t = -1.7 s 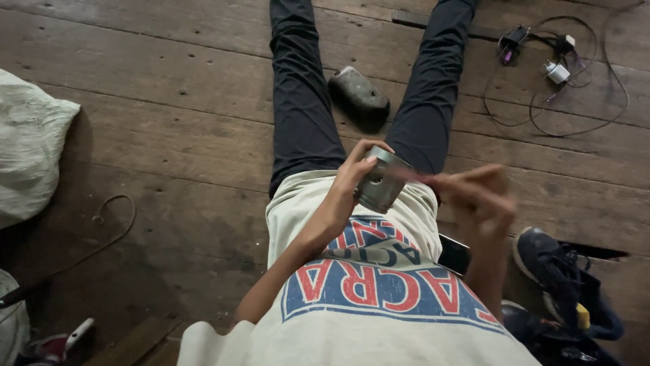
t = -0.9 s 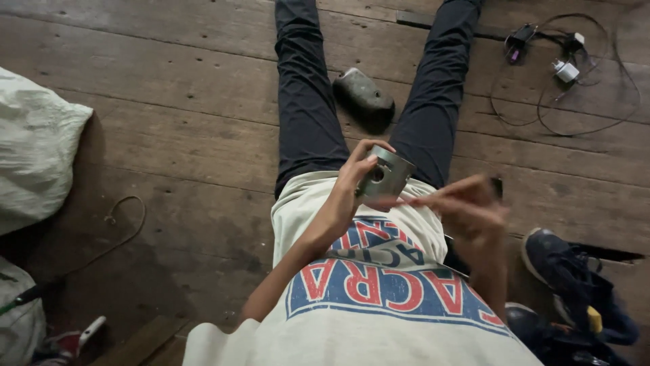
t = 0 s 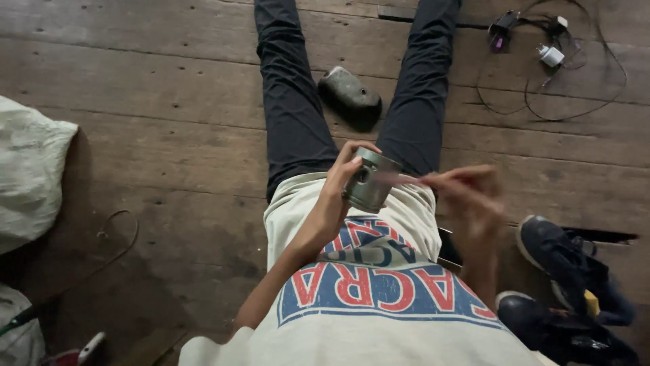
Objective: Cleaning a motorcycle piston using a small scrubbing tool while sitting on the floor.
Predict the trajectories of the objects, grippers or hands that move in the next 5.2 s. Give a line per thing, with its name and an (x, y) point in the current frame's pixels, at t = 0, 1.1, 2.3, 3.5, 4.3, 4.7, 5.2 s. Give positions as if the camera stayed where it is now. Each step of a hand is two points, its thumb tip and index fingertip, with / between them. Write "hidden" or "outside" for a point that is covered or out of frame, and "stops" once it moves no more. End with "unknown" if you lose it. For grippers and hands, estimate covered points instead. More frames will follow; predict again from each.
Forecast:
small red-handled brush: (416, 181) (406, 191) (406, 195) (434, 171) (392, 204) (428, 175) (393, 201)
right hand: (441, 188)/(424, 180) (421, 194)/(410, 190) (422, 198)/(415, 187) (454, 181)/(452, 172) (411, 209)/(411, 198) (440, 181)/(442, 172) (414, 204)/(413, 199)

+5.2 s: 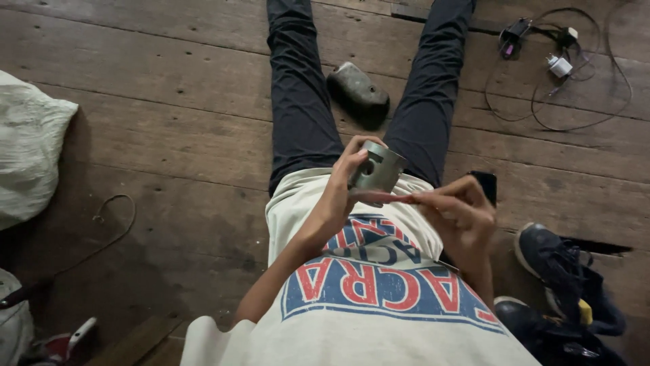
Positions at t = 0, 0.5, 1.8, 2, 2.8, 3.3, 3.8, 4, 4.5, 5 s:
small red-handled brush: (398, 198) (435, 166) (406, 197) (437, 165) (408, 195) (436, 165) (405, 194) (417, 184) (428, 169) (405, 200)
right hand: (419, 203)/(419, 198) (452, 178)/(453, 168) (421, 201)/(416, 197) (456, 176)/(454, 166) (422, 200)/(423, 191) (452, 175)/(450, 165) (422, 202)/(420, 190) (429, 191)/(427, 182) (446, 178)/(444, 169) (420, 203)/(417, 194)

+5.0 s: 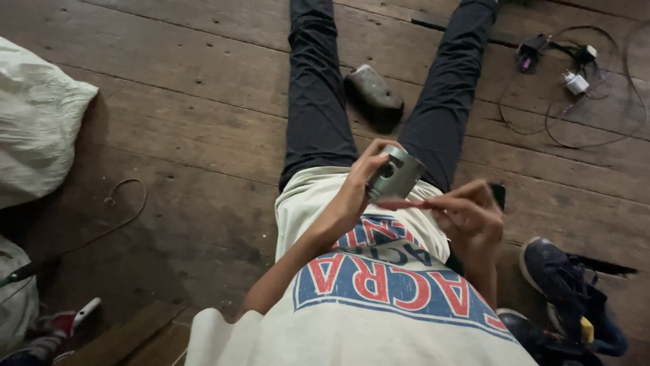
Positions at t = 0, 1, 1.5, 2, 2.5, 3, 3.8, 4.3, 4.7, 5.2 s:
small red-handled brush: (418, 205) (433, 184) (420, 203) (451, 172) (412, 202) (446, 175) (415, 200) (445, 180) (422, 200) (440, 180)
right hand: (433, 210)/(431, 200) (450, 186)/(446, 182) (436, 208)/(434, 197) (465, 184)/(472, 173) (432, 213)/(436, 202) (459, 189)/(466, 184) (451, 203)/(441, 200) (454, 195)/(462, 184) (434, 205)/(431, 201) (455, 189)/(454, 187)

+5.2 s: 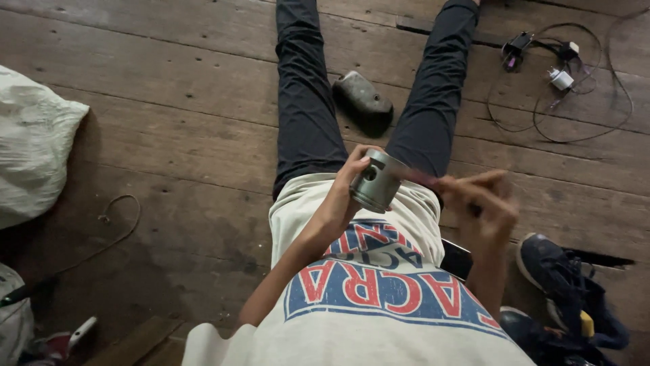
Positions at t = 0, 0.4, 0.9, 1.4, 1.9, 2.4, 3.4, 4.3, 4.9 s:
silver metal piston: (378, 181) (380, 182) (389, 187) (389, 190) (395, 187) (395, 172) (387, 183) (388, 181) (383, 180)
small red-handled brush: (429, 180) (424, 185) (468, 153) (511, 217) (520, 214) (427, 185) (413, 190) (419, 170) (416, 190)
left hand: (367, 157)/(383, 152) (370, 158)/(386, 153) (381, 161)/(400, 156) (380, 165)/(399, 165) (388, 167)/(404, 165) (408, 207)/(392, 145) (399, 226)/(390, 145) (408, 222)/(389, 143) (403, 222)/(384, 144)
right hand: (445, 188)/(443, 186) (439, 193)/(437, 185) (482, 167)/(477, 158) (487, 218)/(508, 228) (505, 215)/(511, 223) (443, 184)/(430, 191) (423, 189)/(441, 190) (421, 173)/(440, 178) (418, 190)/(437, 186)

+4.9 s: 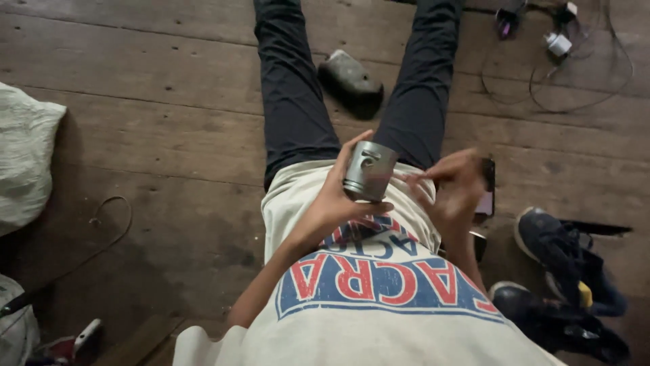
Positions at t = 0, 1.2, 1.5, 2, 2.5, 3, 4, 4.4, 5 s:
small red-handled brush: (406, 178) (398, 192) (392, 195) (423, 158) (399, 187) (425, 155) (412, 160) (416, 160) (411, 166)
left hand: (393, 214)/(369, 132) (394, 218)/(373, 139) (391, 217)/(370, 138) (392, 219)/(373, 141) (397, 216)/(378, 137) (391, 215)/(370, 138) (392, 217)/(372, 143) (396, 220)/(380, 145) (393, 216)/(372, 142)
right hand: (408, 178)/(428, 172) (398, 193)/(412, 188) (392, 197)/(410, 191) (429, 160)/(449, 161) (396, 188)/(414, 181) (430, 159)/(451, 159) (413, 164)/(435, 162) (418, 163)/(441, 161) (414, 168)/(432, 167)

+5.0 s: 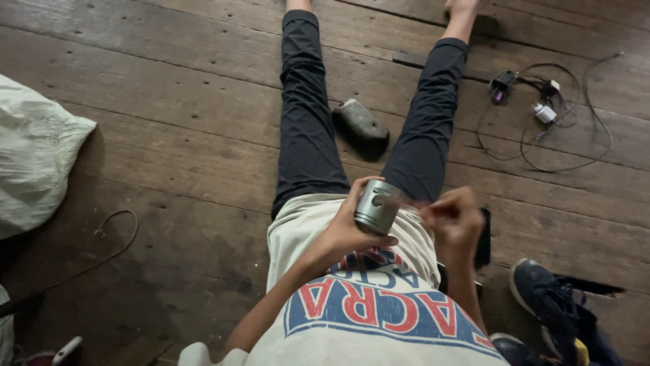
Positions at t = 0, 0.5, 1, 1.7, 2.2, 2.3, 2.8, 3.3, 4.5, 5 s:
small red-handled brush: (414, 205) (407, 212) (423, 201) (432, 198) (401, 227) (415, 217) (418, 214) (416, 217) (409, 221) (430, 193)
right hand: (417, 207)/(433, 208) (409, 211)/(425, 213) (427, 206)/(444, 206) (431, 201)/(451, 203) (401, 230)/(423, 226) (417, 217)/(434, 216) (416, 213)/(434, 215) (411, 214)/(427, 216) (405, 218)/(425, 220) (434, 194)/(452, 200)

